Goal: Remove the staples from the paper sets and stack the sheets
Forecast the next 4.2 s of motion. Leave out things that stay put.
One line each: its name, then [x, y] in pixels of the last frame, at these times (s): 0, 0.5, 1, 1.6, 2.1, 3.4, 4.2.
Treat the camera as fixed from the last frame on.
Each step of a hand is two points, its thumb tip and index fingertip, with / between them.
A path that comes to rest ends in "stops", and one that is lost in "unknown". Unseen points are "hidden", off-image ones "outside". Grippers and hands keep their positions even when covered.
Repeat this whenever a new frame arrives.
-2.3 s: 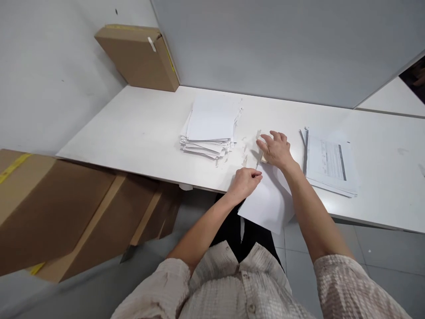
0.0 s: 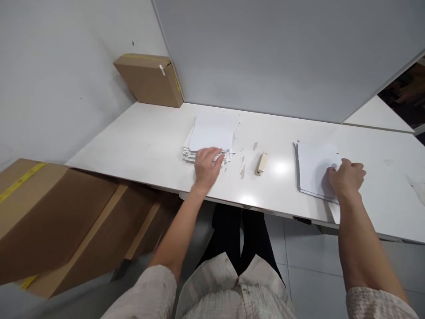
blank white paper set: [214, 132] [214, 131] [215, 132] [229, 178] [235, 188] [262, 170] [265, 176]
left hand: [224, 156]/[224, 151] [209, 150]/[214, 150] [211, 149]/[208, 153] [210, 159]/[213, 151] [209, 159]/[213, 150] [218, 165]/[217, 148] [235, 170]/[238, 167]
right hand: [330, 167]/[337, 161] [232, 185]/[228, 180] [233, 181]/[231, 181] [239, 179]/[236, 179] [246, 190]/[241, 188] [269, 186]/[265, 180] [274, 185]/[272, 181]

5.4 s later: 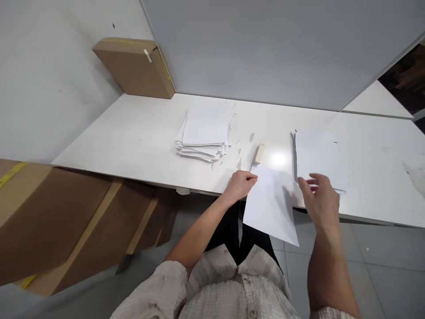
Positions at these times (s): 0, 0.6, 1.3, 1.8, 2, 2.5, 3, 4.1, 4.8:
blank white paper set: [271, 202] [269, 205] [268, 206] [260, 218] [254, 218] [336, 160] [320, 162] stops
blank white paper set: [207, 125] [207, 125] [207, 125] [207, 125] [207, 125] [207, 125] [207, 125] [207, 127] [226, 197]
left hand: [256, 180]/[259, 179] [256, 179]/[259, 179] [256, 179]/[258, 179] [249, 189]/[252, 188] [243, 194]/[247, 192] [239, 177]/[243, 173] [221, 158]/[220, 154] [200, 141]/[199, 145] [207, 151]/[207, 142]
right hand: [300, 179]/[307, 175] [246, 143]/[246, 143] [245, 147]/[247, 145] [290, 149]/[282, 154] [290, 208]/[285, 213] [353, 156]/[354, 156] [306, 155]/[305, 151] [234, 174]/[231, 177] [236, 186]/[235, 190]

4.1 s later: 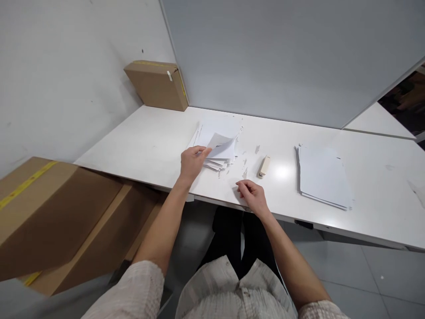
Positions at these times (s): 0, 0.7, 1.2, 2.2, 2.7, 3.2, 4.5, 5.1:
blank white paper set: [218, 138] [233, 204] [231, 200] [240, 177] [255, 174] [256, 202] [275, 215] [273, 216]
left hand: [211, 150]/[210, 154] [216, 160]/[216, 152] [211, 151]/[212, 153] [207, 179]/[206, 166] [223, 175]/[223, 165] [234, 186]/[233, 178] [257, 191]/[262, 190] [257, 191]/[262, 190]
right hand: [241, 183]/[237, 186] [242, 194]/[241, 198] [241, 192]/[238, 195] [256, 187]/[251, 180] [260, 184]/[257, 180] [265, 204]/[263, 203] [258, 151]/[258, 146] [251, 159]/[252, 156]

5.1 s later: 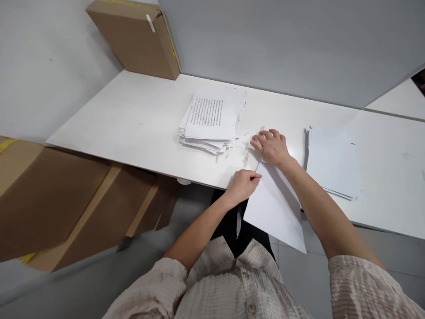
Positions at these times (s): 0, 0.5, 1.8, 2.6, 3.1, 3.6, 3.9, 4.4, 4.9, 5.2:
blank white paper set: [274, 207] [273, 206] [329, 160] [338, 164] stops
sheet with dense printed text: [211, 115] [211, 115] [211, 115] [214, 115] [213, 118] [240, 173] [247, 188] [243, 194] hidden hidden
printed paper set: hidden hidden hidden hidden hidden [214, 114] [213, 114] [212, 117] [238, 189] [241, 201]
left hand: [258, 179]/[263, 178] [258, 179]/[262, 178] [234, 167]/[235, 160] [209, 134]/[208, 137] [217, 140]/[214, 144] [214, 146]/[214, 141] [212, 139]/[212, 141] [211, 133]/[203, 139] [226, 215]/[234, 214] [221, 206]/[216, 206]
right hand: [254, 143]/[254, 139] [254, 138]/[256, 131] [340, 155]/[351, 149] [235, 172]/[232, 171] [243, 165]/[234, 166] [253, 179]/[246, 178] [261, 193]/[252, 191] [257, 199]/[248, 196] [264, 193]/[247, 193] [254, 206]/[246, 197]

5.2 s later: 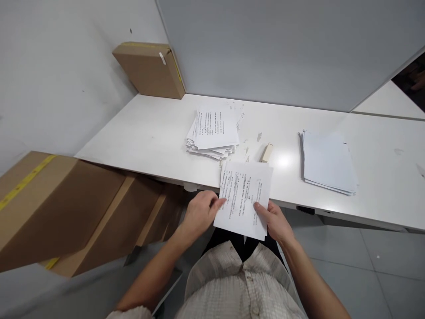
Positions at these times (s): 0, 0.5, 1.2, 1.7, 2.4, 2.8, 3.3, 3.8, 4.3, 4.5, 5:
printed paper set: [244, 198] [269, 162] [274, 167] [265, 204] [275, 202] [275, 202] [275, 200] [275, 203] [272, 204] [262, 222] [309, 186]
left hand: [226, 204]/[222, 205] [231, 161]/[233, 155] [240, 163]/[243, 162] [246, 183]/[246, 180] [257, 180]/[262, 179] [256, 181]/[261, 179] [256, 180]/[261, 179] [256, 180]/[261, 178] [257, 183]/[261, 181] [247, 193]/[252, 191] [260, 186]/[265, 177]
right hand: [256, 203]/[249, 196] [277, 175]/[271, 167] [278, 175]/[275, 170] [280, 194]/[276, 191] [290, 192]/[289, 191] [302, 173]/[313, 166] [256, 138]/[257, 140] [252, 145]/[253, 140] [258, 137]/[258, 133] [283, 148]/[280, 151] [330, 186]/[332, 184]

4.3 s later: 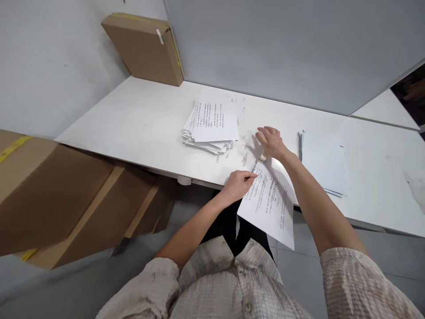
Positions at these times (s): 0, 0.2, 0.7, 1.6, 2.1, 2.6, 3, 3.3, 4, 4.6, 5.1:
printed paper set: [268, 202] [257, 220] [306, 186] [327, 163] stops
printed paper sheet: [215, 119] [215, 119] [215, 119] [215, 119] [216, 117] [217, 122] [218, 126] [218, 124] [234, 145] [246, 182] [246, 185]
printed paper sheet: hidden hidden hidden hidden hidden hidden hidden hidden [210, 118] [218, 122] [228, 125]
left hand: [254, 180]/[258, 178] [244, 190]/[249, 188] [258, 183]/[264, 175] [215, 140]/[217, 134] [211, 136]/[210, 140] unknown
right hand: [259, 134]/[258, 129] [285, 147]/[280, 149] [327, 187]/[328, 186] [258, 174]/[254, 168] [244, 176]/[239, 173] [243, 176]/[239, 174] [243, 177]/[239, 174] [243, 177]/[238, 174] [262, 162]/[241, 164] [258, 182]/[250, 179] [261, 180]/[252, 180]

